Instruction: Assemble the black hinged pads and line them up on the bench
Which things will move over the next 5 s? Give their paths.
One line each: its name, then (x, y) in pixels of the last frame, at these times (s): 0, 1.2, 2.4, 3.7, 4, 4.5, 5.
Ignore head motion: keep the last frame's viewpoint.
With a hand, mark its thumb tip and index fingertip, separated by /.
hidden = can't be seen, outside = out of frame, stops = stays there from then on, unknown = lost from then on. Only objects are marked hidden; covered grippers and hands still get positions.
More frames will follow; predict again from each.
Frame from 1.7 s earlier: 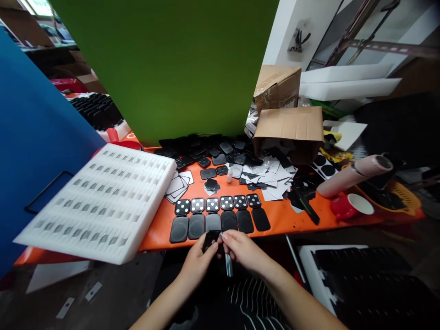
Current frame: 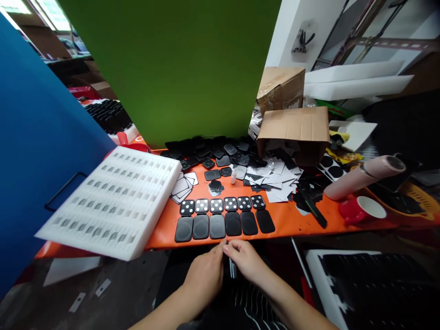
black hinged pad with white dots: (223, 255) (228, 258) (236, 245) (240, 250) (241, 249) (238, 246) (235, 243)
slim metal hand tool: hidden (252, 291) (265, 286) (261, 289) (256, 287) (263, 284) (262, 283)
left hand: (222, 260)/(230, 242) (227, 262)/(235, 248) (239, 246)/(244, 239) (245, 251)/(250, 240) (245, 250)/(250, 240) (245, 248)/(249, 242) (240, 247)/(243, 239)
right hand: (224, 246)/(232, 258) (237, 242)/(234, 254) (247, 247)/(243, 252) (252, 239)/(247, 250) (252, 238)/(249, 251) (251, 245)/(249, 251) (248, 247)/(246, 251)

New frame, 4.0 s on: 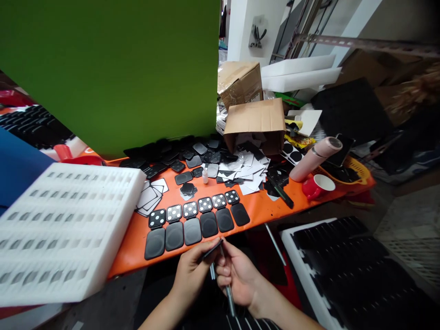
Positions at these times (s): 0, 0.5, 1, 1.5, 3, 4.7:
black hinged pad with white dots: (211, 252) (208, 250) (205, 248) (206, 254) (254, 206) (249, 205)
slim metal hand tool: (228, 287) (234, 282) (232, 282) (227, 288) hidden (279, 191)
left hand: (213, 253)/(219, 241) (213, 251)/(219, 243) (209, 251)/(213, 241) (207, 256)/(214, 245) (248, 236)/(248, 214) (169, 179)/(169, 174)
right hand: (223, 238)/(219, 252) (221, 246)/(220, 252) (217, 249)/(216, 253) (217, 241)/(214, 251) (258, 202)/(263, 209) (274, 188)/(269, 192)

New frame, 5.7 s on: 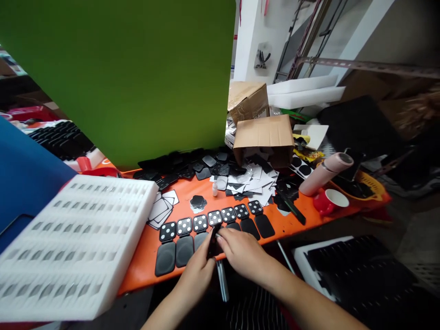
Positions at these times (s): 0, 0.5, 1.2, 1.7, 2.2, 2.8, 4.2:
black hinged pad with white dots: (214, 242) (220, 247) (219, 249) (220, 253) (215, 257) (219, 276) (194, 269)
slim metal hand tool: hidden hidden hidden hidden hidden (243, 297) (217, 277)
left hand: (213, 258)/(216, 228) (217, 260)/(217, 233) (217, 263)/(219, 231) (225, 260)/(227, 245) (218, 261)/(221, 247) (218, 277)/(225, 262) (200, 256)/(203, 263)
right hand: (221, 238)/(218, 241) (215, 252)/(220, 250) (220, 251)/(220, 258) (221, 244)/(221, 256) (223, 249)/(226, 266) (227, 255)/(224, 269) (209, 259)/(206, 274)

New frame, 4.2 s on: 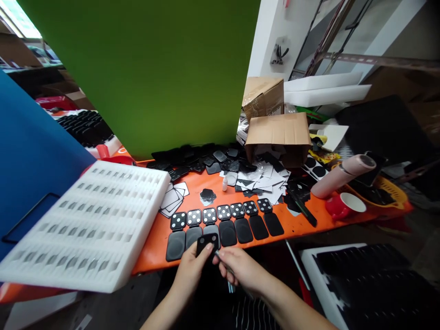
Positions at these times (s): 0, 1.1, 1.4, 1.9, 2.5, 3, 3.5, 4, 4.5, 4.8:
black hinged pad with white dots: (208, 255) (167, 263) (167, 261) (148, 263) (149, 241) (151, 239) (155, 241) stops
black hinged pad with white dots: hidden hidden hidden hidden hidden hidden hidden hidden (195, 198) (220, 249)
slim metal hand tool: (228, 267) (196, 272) (183, 275) (165, 274) (168, 284) (211, 291) (281, 222) (297, 216) (298, 218) (241, 255)
white slotted foam tray: (95, 221) (95, 221) (84, 224) (76, 228) (96, 223) stops
left hand: (212, 245)/(214, 252) (163, 242)/(164, 232) (136, 253)/(130, 236) (109, 265)/(105, 246) (156, 266)/(158, 245) (163, 262)/(163, 242) (185, 217)/(187, 206) (182, 171)/(178, 169) (182, 183)/(182, 188) (218, 228)/(221, 235)
right hand: (220, 249)/(216, 263) (180, 279)/(185, 277) (166, 283)/(168, 287) (148, 274)/(158, 279) (154, 262)/(153, 268) (201, 275)/(196, 283) (271, 219)/(269, 223) (290, 209)/(288, 212) (289, 210)/(283, 215) (233, 251)/(228, 260)

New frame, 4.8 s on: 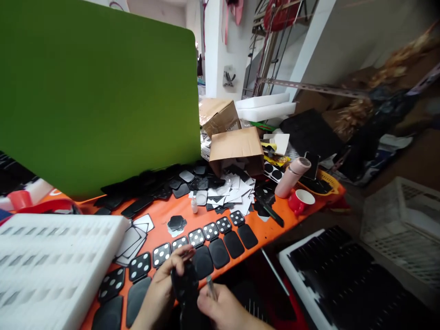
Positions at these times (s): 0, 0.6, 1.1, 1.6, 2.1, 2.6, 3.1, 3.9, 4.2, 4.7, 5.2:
black hinged pad with white dots: (187, 293) (187, 288) (191, 292) (191, 295) (194, 292) (188, 291) (194, 292) (185, 296) (188, 296) (187, 304) (195, 311)
slim metal hand tool: (212, 291) (195, 282) (195, 286) (196, 291) (198, 287) (200, 284) (201, 286) (202, 289) (206, 308) (209, 314) (220, 329)
left hand: (183, 268)/(187, 276) (190, 309)/(196, 271) (194, 317)/(200, 279) (190, 321)/(193, 275) (193, 311)/(191, 270) (195, 309)/(201, 272) (198, 303)/(192, 263) (192, 292)/(195, 283) (192, 298)/(198, 287) (189, 308)/(197, 288) (194, 322)/(203, 290)
right hand: (202, 291)/(200, 303) (198, 281)/(196, 283) (189, 309)/(192, 319) (197, 289)/(198, 296) (187, 299)/(198, 296) (199, 277)/(194, 291) (192, 300)/(198, 301) (200, 281)/(197, 296) (198, 289)/(200, 312) (201, 286)/(200, 306) (204, 287)/(205, 301)

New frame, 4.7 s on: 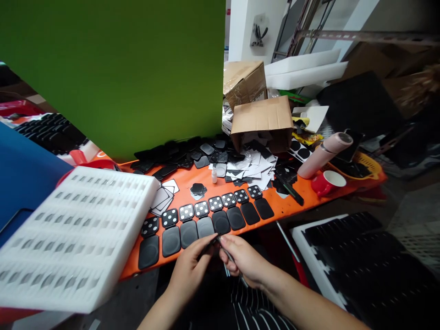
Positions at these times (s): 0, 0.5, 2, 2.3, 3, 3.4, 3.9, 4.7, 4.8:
black hinged pad with white dots: (210, 247) (217, 253) (199, 243) (208, 256) (196, 244) (214, 254) (226, 270) (214, 249) (215, 250)
slim metal hand tool: (228, 257) (237, 269) (215, 248) (232, 269) (259, 264) (236, 268) (247, 292) (253, 254) (253, 255)
left hand: (212, 250)/(218, 238) (215, 260)/(223, 240) (203, 239)/(206, 238) (208, 259)/(214, 244) (202, 241)/(203, 240) (218, 252)/(219, 244) (223, 277)/(232, 264) (218, 252)/(220, 240) (219, 255)/(221, 241)
right hand: (222, 237)/(220, 250) (224, 238)/(224, 248) (210, 239)/(210, 251) (216, 242)/(215, 253) (253, 236)/(248, 247) (228, 250)/(224, 264) (232, 253)/(229, 264) (246, 234)/(244, 238) (246, 233)/(245, 240)

